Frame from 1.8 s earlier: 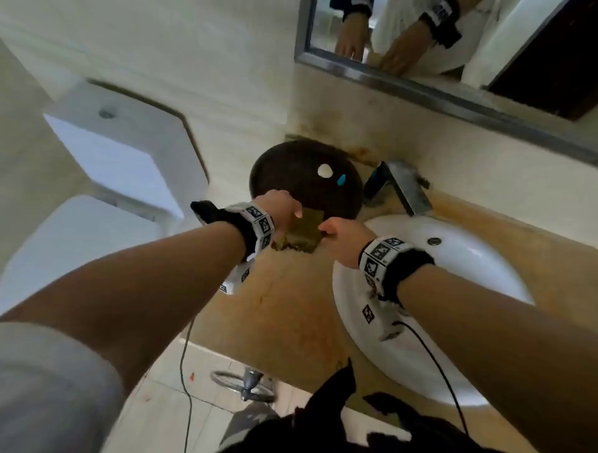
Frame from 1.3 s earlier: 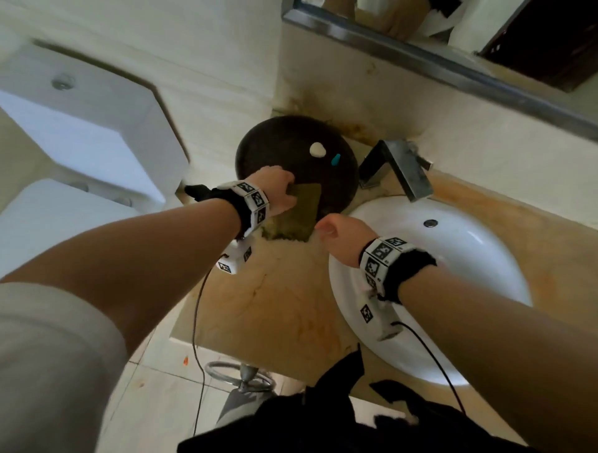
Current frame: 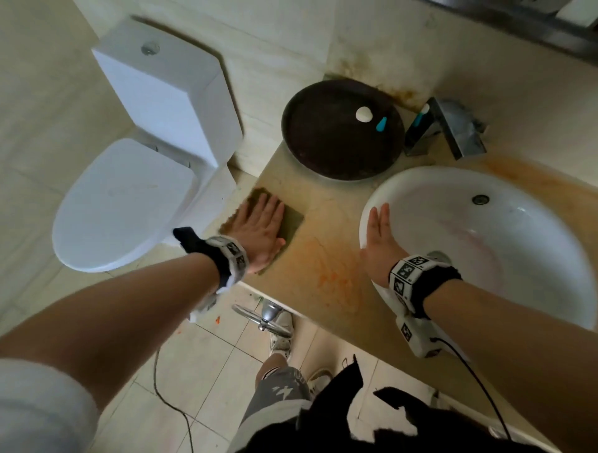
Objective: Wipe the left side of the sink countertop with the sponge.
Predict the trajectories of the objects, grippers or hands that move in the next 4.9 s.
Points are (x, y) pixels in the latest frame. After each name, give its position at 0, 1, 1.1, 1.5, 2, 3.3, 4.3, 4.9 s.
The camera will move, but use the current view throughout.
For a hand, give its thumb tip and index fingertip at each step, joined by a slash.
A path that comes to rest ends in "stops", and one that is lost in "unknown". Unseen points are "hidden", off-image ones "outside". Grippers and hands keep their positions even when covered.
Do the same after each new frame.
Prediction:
olive-green sponge cloth: (263, 228) (280, 227) (264, 206) (323, 250) (275, 193) (250, 229) (279, 203) (308, 240)
left hand: (287, 239)/(284, 202) (304, 242)/(305, 206) (285, 215)/(280, 182) (344, 270)/(348, 233) (299, 199)/(289, 168) (272, 233)/(264, 201) (304, 210)/(295, 178) (322, 262)/(336, 227)
right hand: (364, 255)/(375, 213) (366, 250)/(383, 212) (365, 250)/(383, 212) (364, 251)/(383, 211) (363, 249)/(382, 212) (374, 256)/(372, 248) (363, 247)/(384, 212) (362, 247)/(384, 212)

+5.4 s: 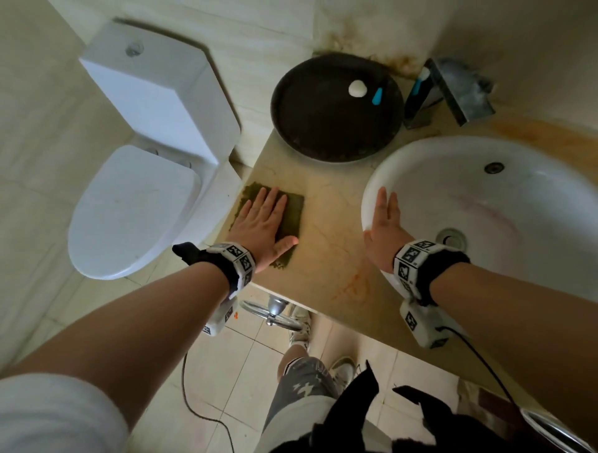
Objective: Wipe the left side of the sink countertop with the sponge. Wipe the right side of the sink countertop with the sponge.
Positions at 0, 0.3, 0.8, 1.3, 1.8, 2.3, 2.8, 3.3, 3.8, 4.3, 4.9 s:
olive-green sponge cloth: (268, 222) (292, 196) (332, 222) (268, 206) (291, 239) (291, 211) (304, 213) (334, 267) (333, 264) (376, 305) (408, 335)
left hand: (299, 237)/(285, 195) (320, 213)/(311, 172) (361, 243)/(358, 199) (299, 218)/(288, 181) (318, 259)/(313, 216) (321, 225)/(311, 185) (331, 226)/(325, 188) (368, 286)/(361, 241) (290, 298)/(297, 233) (299, 294)/(312, 240) (306, 296)/(324, 245)
right hand: (369, 230)/(388, 193) (367, 232)/(388, 192) (366, 234)/(387, 190) (367, 230)/(381, 190) (368, 230)/(385, 189) (367, 230)/(383, 190) (367, 229)/(386, 190) (368, 231)/(384, 190) (301, 278)/(315, 238) (348, 312)/(360, 274) (378, 338)/(391, 301)

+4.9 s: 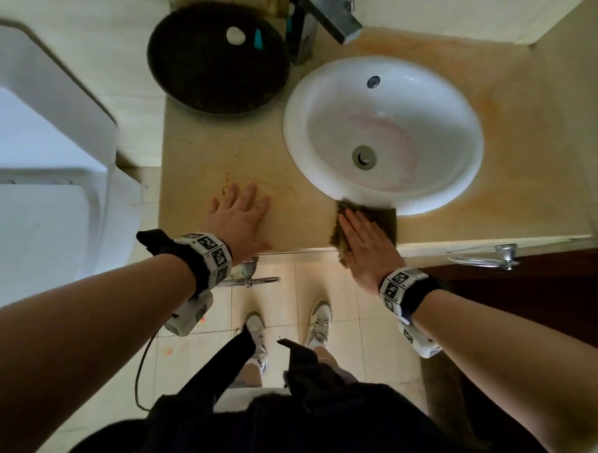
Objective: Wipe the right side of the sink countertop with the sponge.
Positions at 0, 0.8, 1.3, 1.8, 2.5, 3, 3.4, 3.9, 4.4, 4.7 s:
olive-green sponge cloth: (364, 234) (364, 236) (359, 234) (324, 229) (451, 231) (374, 233) (323, 229) (346, 229) (327, 230) (337, 243)
left hand: (272, 243)/(269, 192) (273, 243)/(268, 193) (277, 242)/(271, 194) (299, 242)/(293, 197) (360, 236)/(359, 206) (311, 234)/(321, 204) (302, 231)/(308, 191) (316, 240)/(313, 191) (311, 249)/(310, 192) (315, 232)/(312, 190)
right hand: (344, 249)/(342, 215) (342, 247)/(345, 215) (335, 251)/(338, 216) (299, 252)/(300, 217) (422, 244)/(433, 214) (355, 253)/(348, 222) (297, 251)/(298, 215) (322, 247)/(321, 213) (304, 244)/(290, 217) (324, 256)/(306, 233)

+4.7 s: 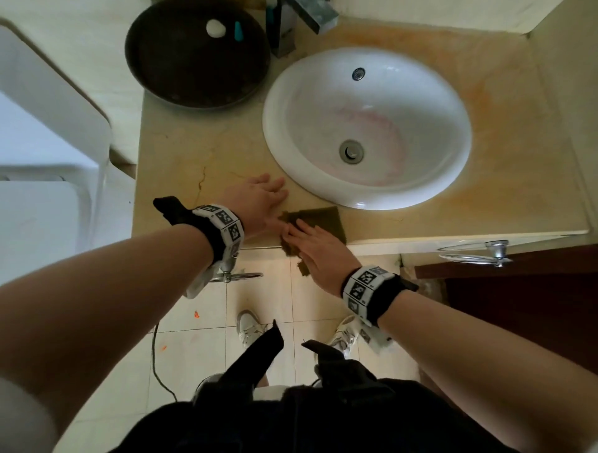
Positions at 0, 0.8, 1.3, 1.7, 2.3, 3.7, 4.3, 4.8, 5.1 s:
olive-green sponge cloth: (314, 237) (415, 236) (401, 231) (463, 215) (471, 198) (543, 214) (492, 213) (534, 191) (538, 210)
left hand: (292, 227)/(290, 184) (306, 235)/(291, 182) (316, 233)/(297, 181) (394, 226)/(378, 211) (483, 201)/(483, 172) (559, 242)/(567, 211) (472, 229)/(458, 193) (474, 228)/(466, 184) (475, 230)/(467, 183)
right hand: (301, 251)/(283, 228) (396, 241)/(390, 215) (387, 245)/(378, 215) (441, 219)/(440, 192) (542, 226)/(567, 213) (580, 241)/(591, 211) (475, 228)/(473, 198) (510, 195)/(524, 171) (517, 219)/(525, 191)

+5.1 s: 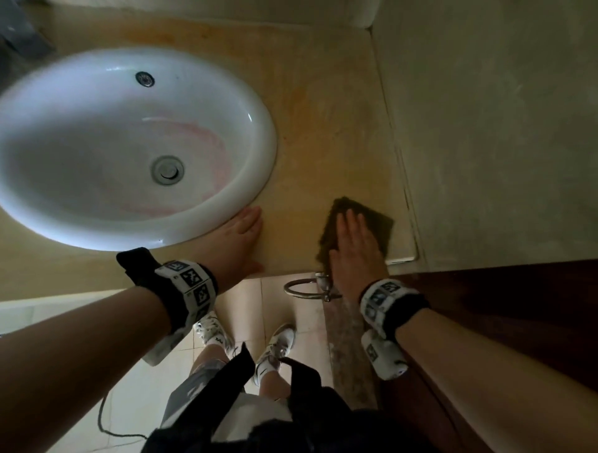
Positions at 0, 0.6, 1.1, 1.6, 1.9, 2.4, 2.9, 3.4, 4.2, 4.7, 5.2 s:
olive-green sponge cloth: (354, 236) (307, 233) (294, 238) (355, 218) (307, 236) (336, 226) (356, 223) (366, 220) (297, 156) (339, 183) (349, 134)
left hand: (268, 266)/(263, 209) (268, 266)/(261, 210) (270, 264)/(263, 223) (264, 270)/(258, 212) (268, 267)/(259, 209) (267, 265)/(260, 208) (268, 265)/(260, 208) (270, 264)/(262, 207) (288, 243)/(281, 175) (296, 234)/(286, 172) (299, 223)/(293, 163)
right hand: (331, 248)/(343, 214) (289, 258)/(284, 218) (274, 270)/(273, 227) (326, 231)/(342, 197) (275, 256)/(288, 217) (320, 236)/(339, 203) (337, 228)/(363, 206) (350, 224)/(376, 201) (282, 177)/(283, 145) (327, 194)/(343, 163) (335, 140)/(354, 117)

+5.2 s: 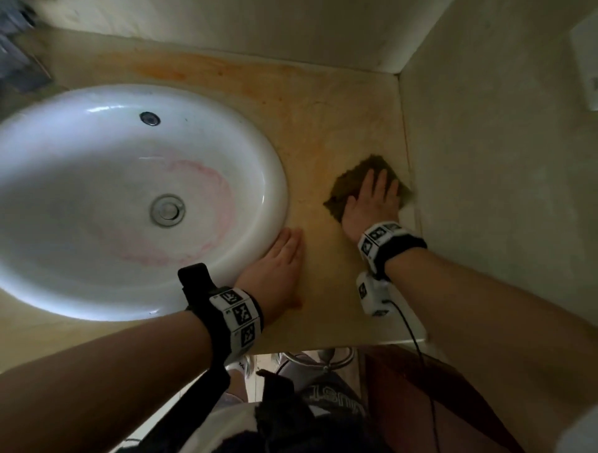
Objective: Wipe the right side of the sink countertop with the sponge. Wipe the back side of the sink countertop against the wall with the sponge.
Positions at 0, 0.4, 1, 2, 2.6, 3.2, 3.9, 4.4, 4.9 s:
olive-green sponge cloth: (366, 192) (336, 235) (303, 158) (282, 101) (321, 96) (375, 118) (378, 105) (373, 128) (335, 153)
left hand: (304, 295)/(304, 229) (304, 296)/(304, 235) (303, 226)/(317, 201) (294, 130)/(295, 83) (328, 124)/(335, 80) (377, 152)/(395, 115) (385, 137)/(397, 98) (366, 155)/(389, 136) (333, 191)/(356, 152)
right hand: (351, 199)/(373, 174) (325, 256)/(327, 216) (309, 190)/(328, 153) (314, 214)/(351, 159) (317, 216)/(355, 160) (317, 216)/(357, 159) (318, 218)/(359, 158) (318, 215)/(354, 160) (317, 212)/(354, 164)

